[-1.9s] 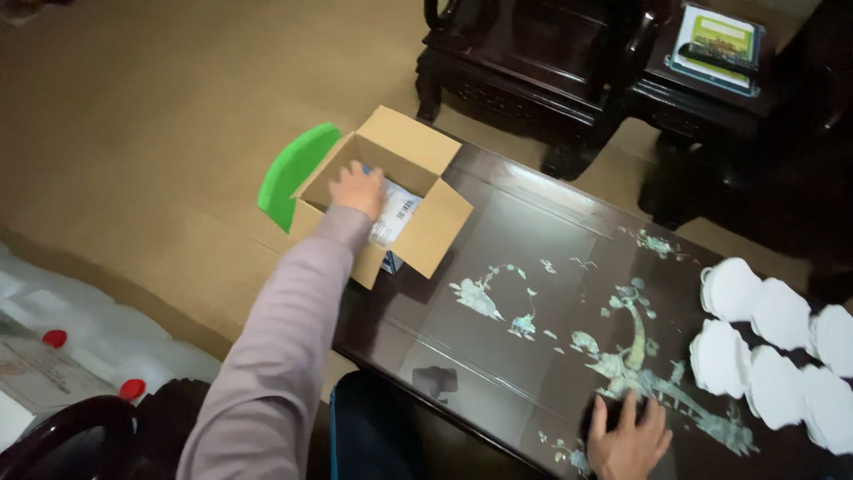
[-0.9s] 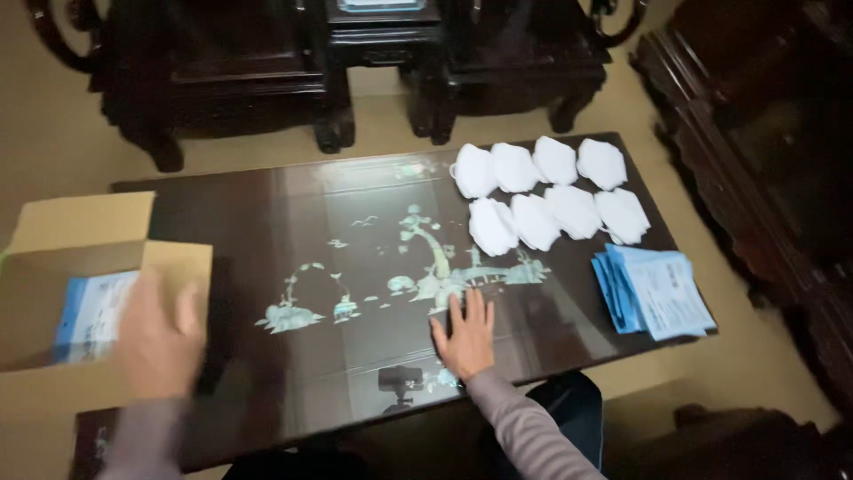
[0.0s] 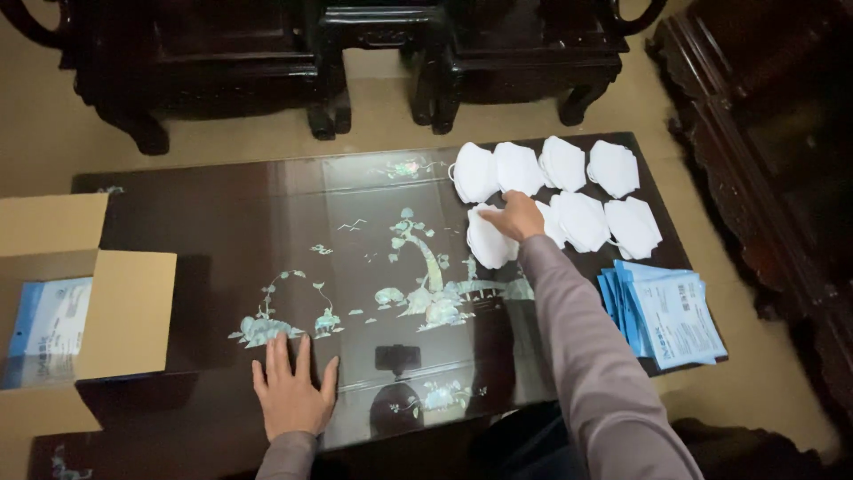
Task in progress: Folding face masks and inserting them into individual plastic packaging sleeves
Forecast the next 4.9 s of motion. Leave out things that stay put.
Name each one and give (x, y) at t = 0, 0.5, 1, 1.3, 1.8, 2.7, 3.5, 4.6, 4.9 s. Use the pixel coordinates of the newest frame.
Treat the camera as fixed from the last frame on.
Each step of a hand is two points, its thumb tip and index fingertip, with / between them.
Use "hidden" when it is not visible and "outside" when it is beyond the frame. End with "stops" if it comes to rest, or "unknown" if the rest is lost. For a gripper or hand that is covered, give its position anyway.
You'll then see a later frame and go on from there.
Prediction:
stack of white face masks: (490, 236) (480, 247) (381, 337) (328, 362) (220, 374) (216, 388) stops
white face mask: hidden hidden hidden hidden hidden (345, 375) (382, 323) (358, 346) (361, 346)
left hand: (332, 365)/(306, 340) (331, 365)/(304, 340) (320, 363)/(295, 342) (327, 356)/(316, 346) (212, 380)/(177, 379) (329, 362)/(320, 349) (380, 342)/(375, 332) (351, 342)/(353, 344) (353, 345)/(359, 341)
right hand: (480, 215)/(506, 199) (469, 245)/(495, 233) (368, 337)/(377, 315) (323, 350)/(338, 328) (431, 341)/(454, 308) (409, 340)/(401, 325) (394, 335)/(395, 332) (500, 336)/(509, 325) (624, 324)/(652, 321)

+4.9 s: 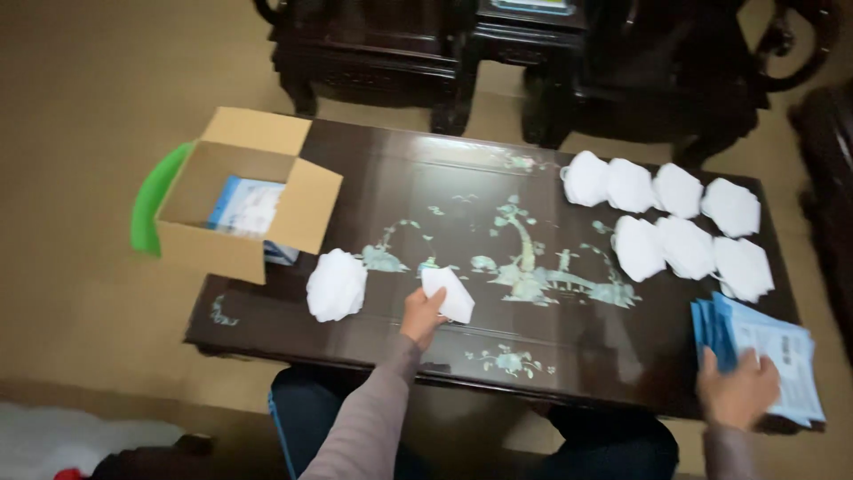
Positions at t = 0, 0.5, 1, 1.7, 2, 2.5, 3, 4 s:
white face mask: (448, 293) (447, 294) (447, 293) (479, 311) (484, 316) (482, 311) hidden hidden
blue and white plastic sleeve: (773, 363) (777, 373) (678, 302) (534, 303) (535, 303) (532, 309) (508, 310) (504, 322)
left hand: (443, 289)/(446, 290) (442, 289)/(445, 289) (443, 288)/(445, 289) (481, 304)/(477, 303) (486, 314)/(480, 311) (484, 310)/(482, 310) (493, 296)/(506, 305) (495, 323)/(482, 322)
right hand: (708, 348)/(740, 354) (729, 369)/(735, 368) (657, 341)/(658, 323) (503, 326)/(504, 315) (513, 314)/(511, 319) (496, 325)/(499, 333) (484, 332)/(484, 332) (529, 317)/(547, 299)

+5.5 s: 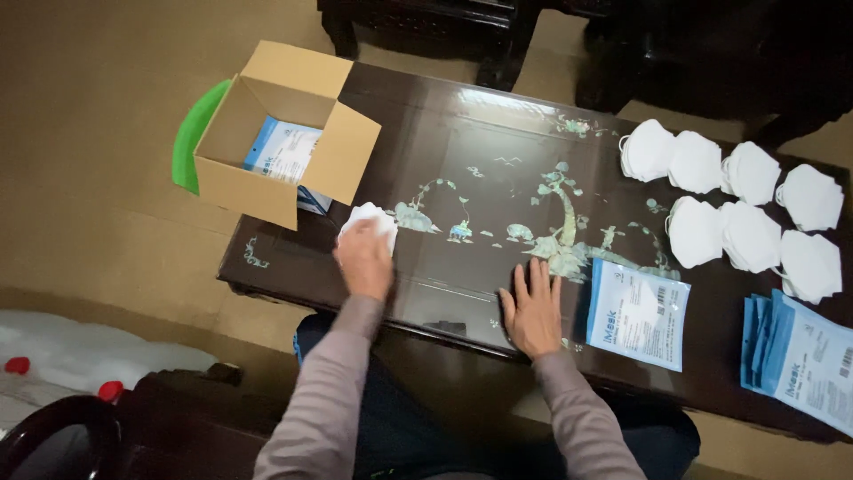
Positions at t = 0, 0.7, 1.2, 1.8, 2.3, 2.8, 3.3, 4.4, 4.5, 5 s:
white face mask: hidden (367, 233) (482, 282) (517, 258) (505, 292) (495, 279) (498, 281) (534, 298) (533, 294) hidden
blue and white plastic sleeve: (637, 315) (637, 315) (637, 315) (637, 315) (637, 315) (637, 315) (630, 312) (572, 296) (570, 294) (535, 290)
left hand: (392, 235)/(381, 233) (373, 244)/(340, 225) (475, 282)/(470, 259) (503, 274)/(498, 270) (499, 283)/(500, 272) (499, 269)/(498, 270) (500, 270)/(498, 270) (536, 293)/(533, 301) (535, 284)/(537, 299) (531, 287)/(525, 284)
right hand: (500, 293)/(518, 268) (501, 290)/(516, 269) (535, 270)/(528, 258) (516, 271)/(515, 280) (533, 285)/(526, 271) (516, 279)/(520, 276) (584, 306)/(617, 299) (545, 306)/(551, 306) (544, 306)/(548, 309) (564, 301)/(582, 292)

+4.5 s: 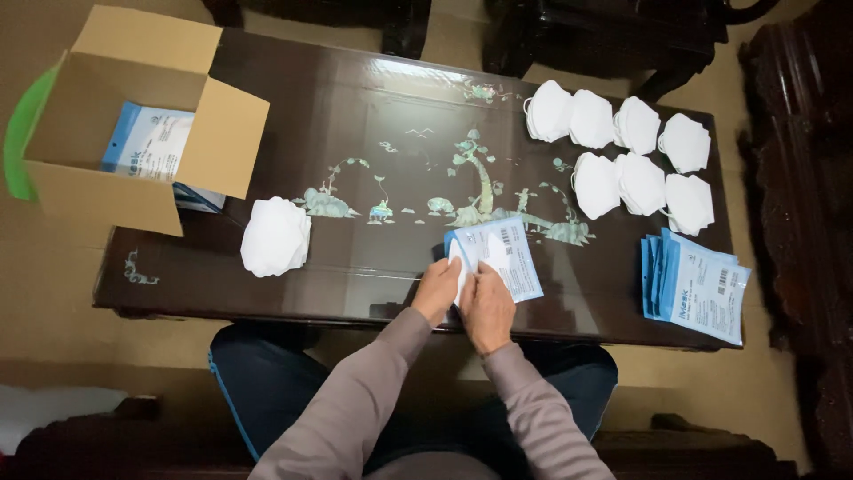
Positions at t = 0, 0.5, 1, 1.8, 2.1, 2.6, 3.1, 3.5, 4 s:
white face mask: hidden hidden hidden hidden hidden hidden (283, 231) (300, 221) (431, 242)
blue and white plastic sleeve: (494, 261) (461, 263) (452, 262) (454, 268) (527, 267) (553, 269) stops
left hand: (460, 257)/(465, 270) (456, 260)/(452, 258) (440, 258)/(434, 259) (437, 268)/(432, 242) (402, 260)/(389, 233) (401, 260)/(388, 236) (295, 242)/(248, 234) (306, 236)/(297, 234) (420, 230)/(415, 235)
right hand: (472, 276)/(476, 278) (490, 269)/(505, 257) (487, 266)/(494, 254) (448, 264)/(458, 242) (515, 262)/(525, 242) (479, 263)/(487, 236) (436, 266)/(447, 241) (441, 264)/(452, 238) (441, 254)/(440, 257)

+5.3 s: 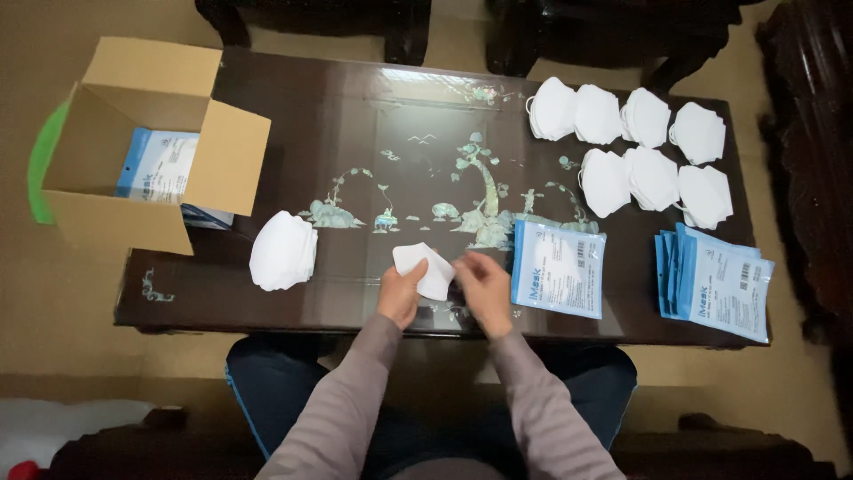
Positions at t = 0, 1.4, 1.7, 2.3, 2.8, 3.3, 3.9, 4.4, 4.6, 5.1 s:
white face mask: (425, 269) (435, 272) (463, 276) (476, 278) (470, 268) hidden hidden hidden hidden hidden
blue and white plastic sleeve: (558, 268) (557, 267) (545, 266) (513, 266) (496, 270) (472, 274) (467, 272) (490, 270) (548, 266) (575, 270)
left hand: (433, 254)/(427, 254) (441, 261)/(437, 267) (470, 267)/(466, 271) (482, 275)/(473, 274) (474, 248)/(487, 267) (470, 265)/(464, 266) (458, 269)/(435, 247) (427, 263)/(421, 239) (414, 266)/(402, 240) (415, 266)/(403, 241)
right hand: (457, 265)/(465, 253) (520, 278)/(534, 265) (513, 280)/(518, 274) (494, 276)/(497, 274) (470, 286)/(470, 289) (510, 266)/(519, 254) (467, 265)/(480, 242) (486, 264)/(495, 242) (542, 263)/(553, 242) (481, 263)/(493, 237)

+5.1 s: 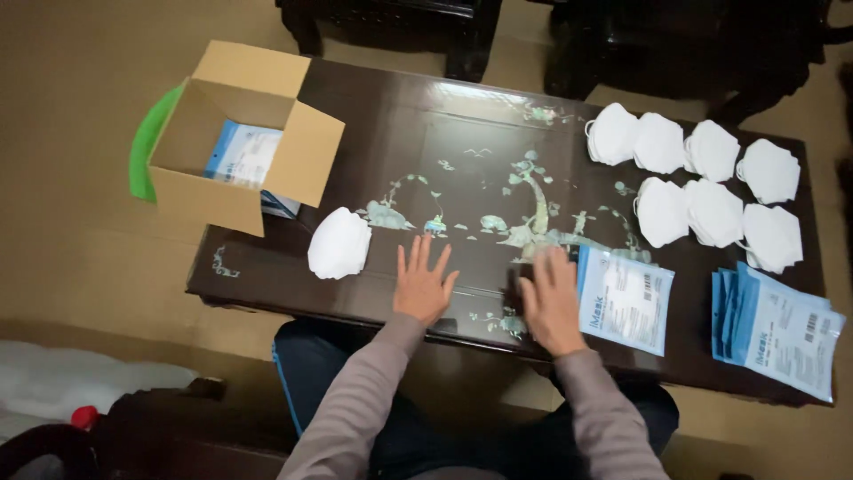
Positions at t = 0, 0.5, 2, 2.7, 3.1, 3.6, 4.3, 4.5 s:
white face mask: hidden hidden (482, 252) (482, 279) (472, 275) (476, 281) (506, 291) (499, 293)
blue and white plastic sleeve: (624, 299) (624, 299) (624, 299) (624, 299) (624, 299) (617, 296) (562, 279) (559, 277)
left hand: (458, 274)/(449, 248) (404, 246)/(392, 233) (471, 249)/(459, 250) (474, 285)/(474, 266) (467, 259)/(466, 261) (481, 270)/(476, 269) (512, 280)/(508, 282) (501, 284)/(497, 286)
right hand: (524, 279)/(538, 254) (490, 281)/(506, 258) (491, 267)/(490, 270) (520, 256)/(497, 260) (483, 280)/(492, 269) (572, 286)/(599, 278) (532, 302)/(533, 294) (534, 292)/(535, 290)

